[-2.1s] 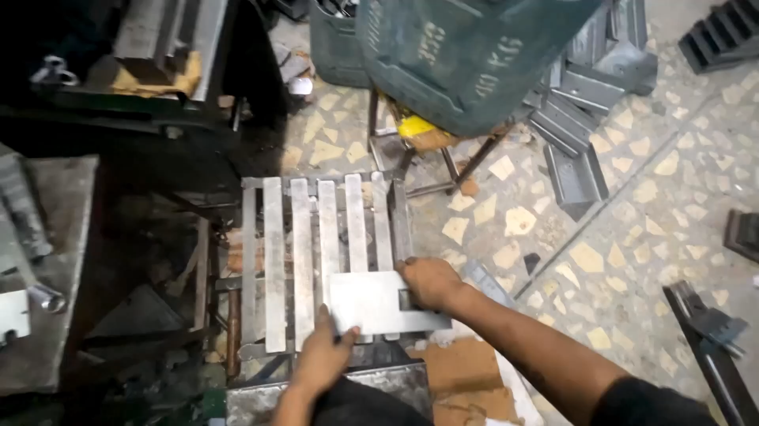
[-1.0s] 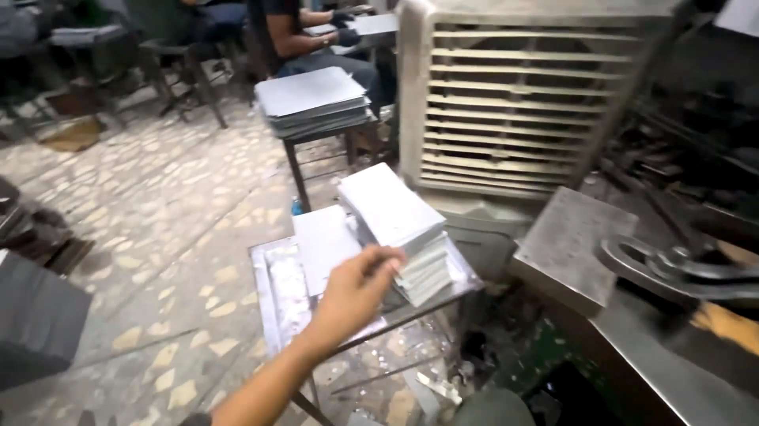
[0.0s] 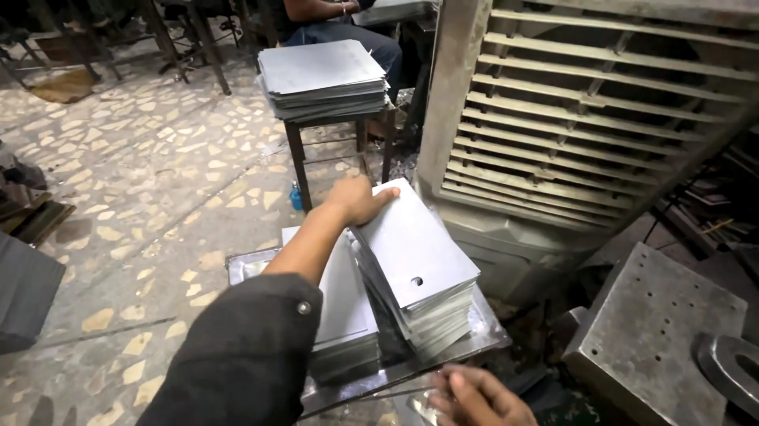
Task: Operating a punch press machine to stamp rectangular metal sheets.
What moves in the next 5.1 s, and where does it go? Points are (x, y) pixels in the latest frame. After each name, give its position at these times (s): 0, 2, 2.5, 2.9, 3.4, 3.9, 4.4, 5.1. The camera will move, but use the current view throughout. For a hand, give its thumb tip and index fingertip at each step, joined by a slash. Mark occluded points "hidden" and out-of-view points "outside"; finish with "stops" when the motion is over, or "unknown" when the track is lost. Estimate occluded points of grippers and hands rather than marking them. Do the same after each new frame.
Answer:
bundle of metal sheets: (415, 244) (625, 387) (665, 352) (675, 351) (664, 335) (653, 326) (681, 342) (681, 342)
bundle of metal sheets: hidden (472, 251) (472, 251) (472, 251) (472, 251) (472, 251) (472, 251) (429, 251)
left hand: (398, 191)/(362, 200) (557, 280)/(486, 293) (612, 265)/(529, 271) (598, 259)/(523, 263) (575, 245)/(541, 256) (559, 242)/(528, 249) (428, 184)/(410, 182) (395, 214)/(356, 204)
right hand: (462, 359)/(455, 362) outside (747, 401)/(696, 404) outside (711, 410)/outside (713, 408)/(747, 384) outside/(624, 406) (497, 351)/(487, 359)

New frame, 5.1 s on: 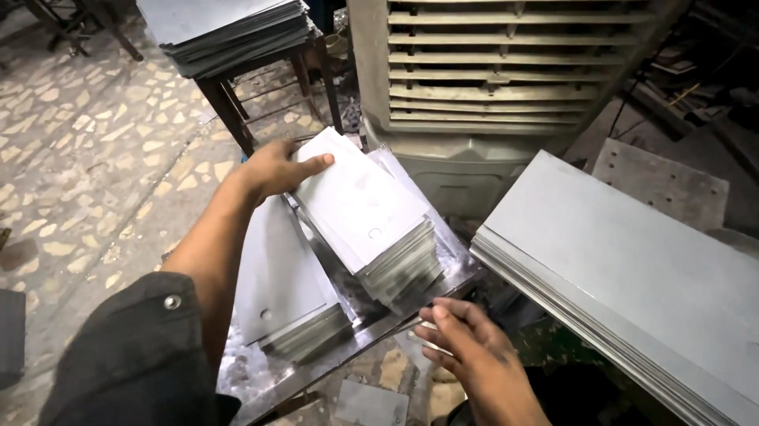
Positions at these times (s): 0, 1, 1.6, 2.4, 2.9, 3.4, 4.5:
bundle of metal sheets: (358, 199) (374, 217) (382, 241) (533, 257) (682, 273) (681, 241) (618, 259)
left hand: (332, 161)/(294, 154) (341, 185)/(309, 180) (358, 207)/(318, 188) unknown
right hand: (441, 301)/(437, 307) (412, 240)/(426, 252) (423, 259)/(426, 267) unknown

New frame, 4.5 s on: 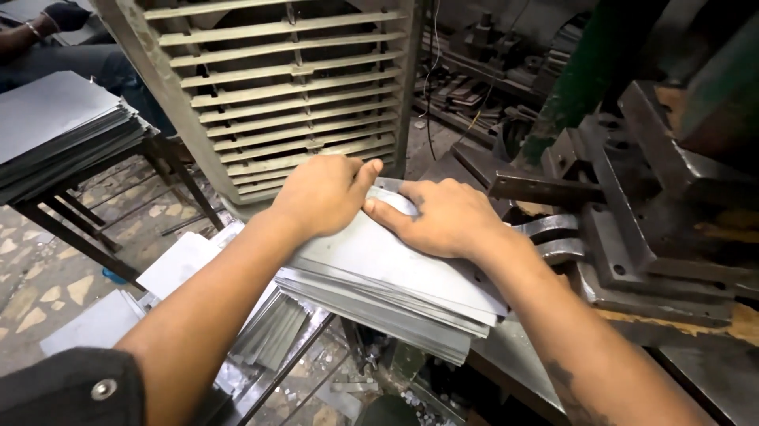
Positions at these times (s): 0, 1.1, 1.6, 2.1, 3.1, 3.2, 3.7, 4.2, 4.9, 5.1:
bundle of metal sheets: (397, 263) (418, 294) stops
rectangular metal sheet: hidden (676, 303) (628, 268) (676, 289) (702, 301) (699, 301) (689, 296) (664, 278) outside outside
rectangular metal sheet: hidden hidden hidden hidden hidden hidden hidden (371, 237) (383, 238) (414, 250)
left hand: (379, 165)/(360, 187) (532, 284)/(472, 213) (494, 278)/(457, 223) (509, 271)/(471, 222) (513, 274)/(465, 230) (513, 272)/(467, 229) (515, 274)/(473, 229) (527, 286)/(475, 222) (471, 172)/(440, 170) (504, 189)/(464, 179)
right hand: (368, 210)/(404, 191) (595, 276)/(576, 271) (594, 274)/(587, 275) (605, 278)/(593, 287) (643, 291)/(629, 302) (642, 291)/(628, 302) (640, 291)/(627, 302) (624, 278)/(607, 278) (628, 424)/outside (547, 396)/(527, 397)

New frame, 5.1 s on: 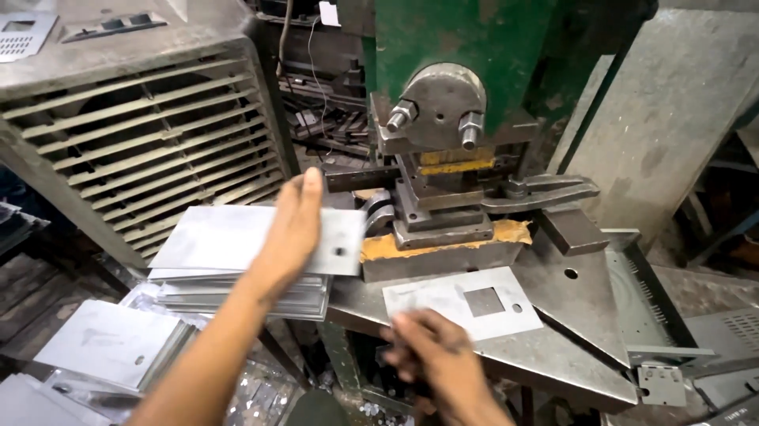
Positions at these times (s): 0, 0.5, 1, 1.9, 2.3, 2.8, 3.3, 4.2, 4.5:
rectangular metal sheet: (273, 239) (402, 216) (402, 201) (411, 206) (413, 204) (412, 203) (417, 198) (458, 309) (458, 309)
rectangular metal sheet: hidden hidden hidden hidden hidden hidden (240, 245) (268, 244) (373, 256)
left hand: (311, 172)/(306, 176) (371, 213)/(332, 176) (369, 228)/(320, 179) (373, 235)/(321, 181) (372, 236)/(317, 180) (371, 234)/(317, 182) (376, 229)/(315, 175) (315, 192)/(291, 186) (366, 187)/(356, 186)
right hand: (401, 318)/(394, 327) (457, 228)/(448, 231) (449, 220)/(449, 231) (457, 222)/(456, 232) (457, 225)/(457, 234) (455, 223)/(455, 231) (445, 220)/(442, 228) (424, 316)/(416, 319) (412, 270)/(407, 280)

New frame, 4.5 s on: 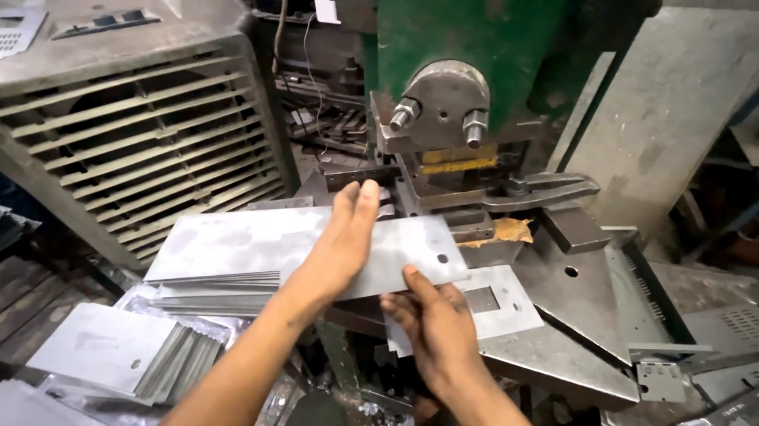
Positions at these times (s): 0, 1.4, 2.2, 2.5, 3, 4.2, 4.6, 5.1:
rectangular metal sheet: (374, 257) (409, 205) (413, 205) (414, 206) (409, 199) (463, 315) (455, 318) (455, 318)
left hand: (367, 187)/(356, 186) (368, 234)/(315, 194) (370, 235)/(310, 191) (370, 236)/(308, 191) (369, 235)/(311, 188) (317, 201)/(296, 195) (304, 202)/(283, 193) (243, 197)/(191, 182)
right hand: (413, 271)/(408, 281) (452, 224)/(448, 230) (452, 224)/(451, 232) (452, 225)/(450, 233) (441, 227)/(436, 236) (463, 346)/(452, 361) (417, 339)/(405, 355) (362, 321)/(347, 328)

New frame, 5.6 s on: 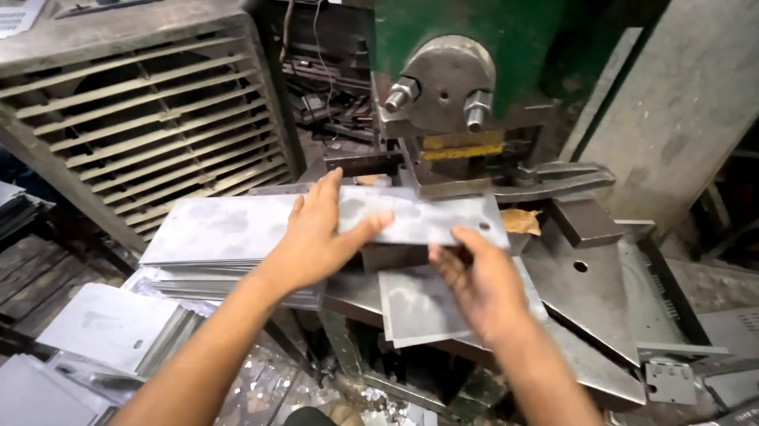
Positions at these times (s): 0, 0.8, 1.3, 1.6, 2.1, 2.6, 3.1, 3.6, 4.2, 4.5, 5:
rectangular metal sheet: (415, 219) (421, 201) (419, 193) (417, 194) (418, 193) (419, 193) (418, 186) (417, 192) (456, 285) (465, 299) (475, 299)
rectangular metal sheet: hidden hidden hidden hidden hidden hidden hidden (238, 228) (238, 228) (244, 226) (393, 233)
left hand: (376, 206)/(333, 164) (376, 249)/(334, 176) (374, 219)/(325, 171) (375, 228)/(318, 170) (375, 226)/(313, 170) (378, 226)/(314, 171) (380, 229)/(321, 165) (356, 182)/(315, 162) (353, 179)/(312, 161) (306, 147)/(297, 153) (355, 150)/(358, 146)
right hand: (459, 230)/(452, 233) (474, 214)/(469, 217) (469, 209)/(466, 220) (468, 211)/(465, 222) (467, 211)/(466, 222) (469, 211)/(468, 222) (462, 212)/(459, 217) (451, 218)/(448, 225) (495, 317)/(485, 320) (486, 315)/(482, 333) (428, 254)/(425, 254)

